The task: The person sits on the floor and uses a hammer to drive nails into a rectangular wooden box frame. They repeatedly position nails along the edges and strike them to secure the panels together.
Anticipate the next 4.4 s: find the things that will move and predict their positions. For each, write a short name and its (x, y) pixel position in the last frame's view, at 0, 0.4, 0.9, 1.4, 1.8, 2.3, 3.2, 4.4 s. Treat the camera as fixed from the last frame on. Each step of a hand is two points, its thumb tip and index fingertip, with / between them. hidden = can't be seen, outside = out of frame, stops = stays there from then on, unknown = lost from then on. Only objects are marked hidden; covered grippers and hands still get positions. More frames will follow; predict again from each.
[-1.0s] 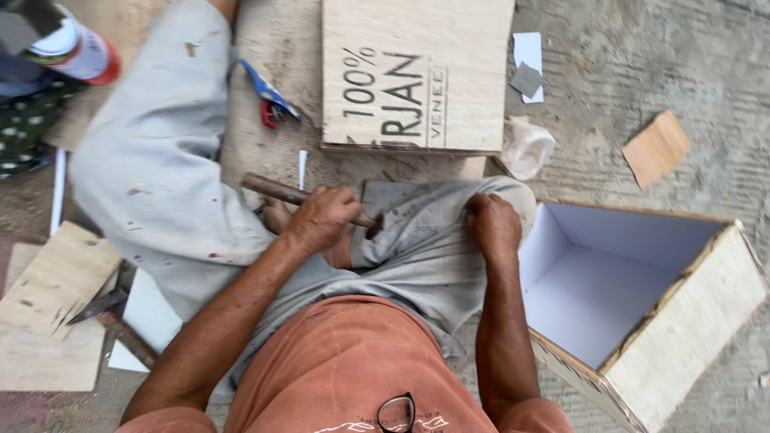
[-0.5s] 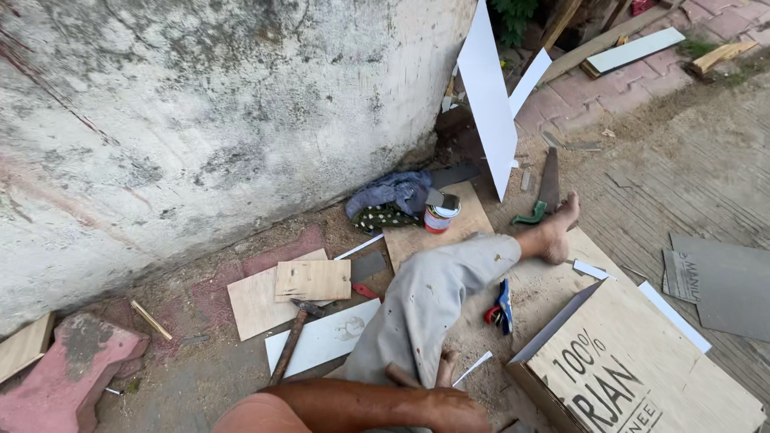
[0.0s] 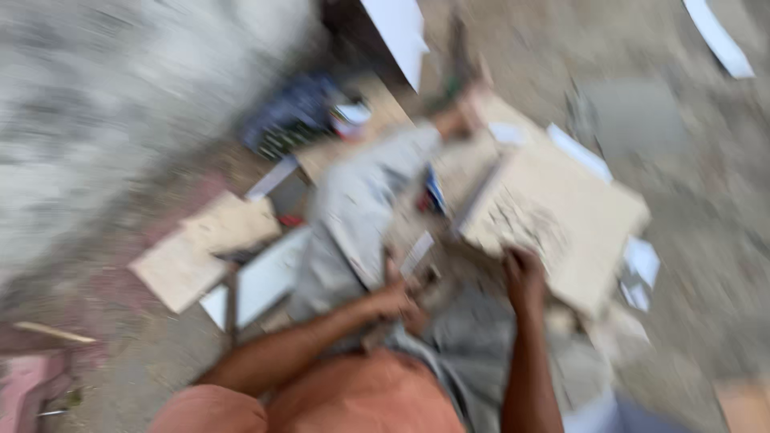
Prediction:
wooden-handled claw hammer: (395, 307) (419, 315) (411, 316) (412, 314) (413, 311) (432, 274) (449, 262) (447, 262)
left hand: (428, 311)/(433, 290) (442, 317)/(440, 291) (431, 318)/(425, 292) (428, 314)/(428, 303) (413, 322)/(413, 324) (414, 311)/(414, 302) (439, 289)/(439, 272) (442, 286)/(440, 268)
right hand: (506, 254)/(508, 249) (489, 250)/(491, 241) (480, 250)/(484, 244) (480, 248)/(485, 243) (477, 250)/(483, 241) (475, 252)/(493, 230) (477, 255)/(497, 230) (474, 266)/(501, 239)

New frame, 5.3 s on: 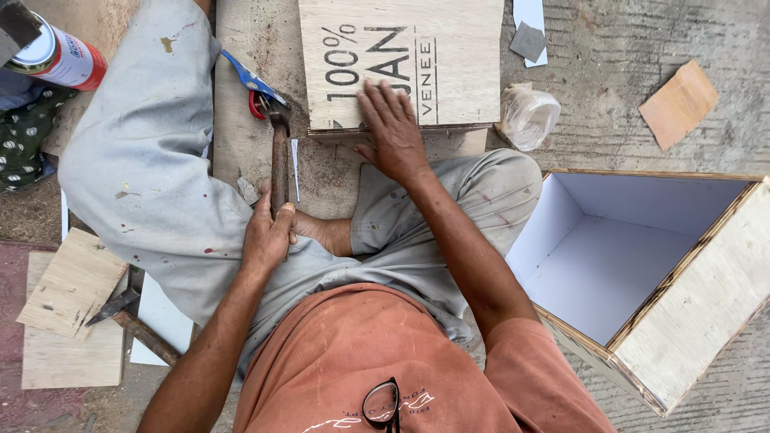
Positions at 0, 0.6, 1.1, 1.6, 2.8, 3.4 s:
wooden-handled claw hammer: (280, 168) (265, 114) (265, 114) (265, 114) (263, 86) (249, 158)
plywood box with black 100% veneer lettering: (402, 60) (391, 40) (371, 31) (421, 25) (429, 46) (434, 66)
left hand: (291, 205)/(279, 182) (325, 135)/(313, 123) (314, 128)/(302, 124) (335, 116)/(328, 100) (274, 98)/(269, 108) (286, 217)/(271, 188)
right hand: (355, 149)/(363, 90) (478, 72)/(484, 70) (471, 73)/(478, 66) (497, 93)/(505, 86) (486, 86)/(534, 79) (485, 94)/(531, 83)

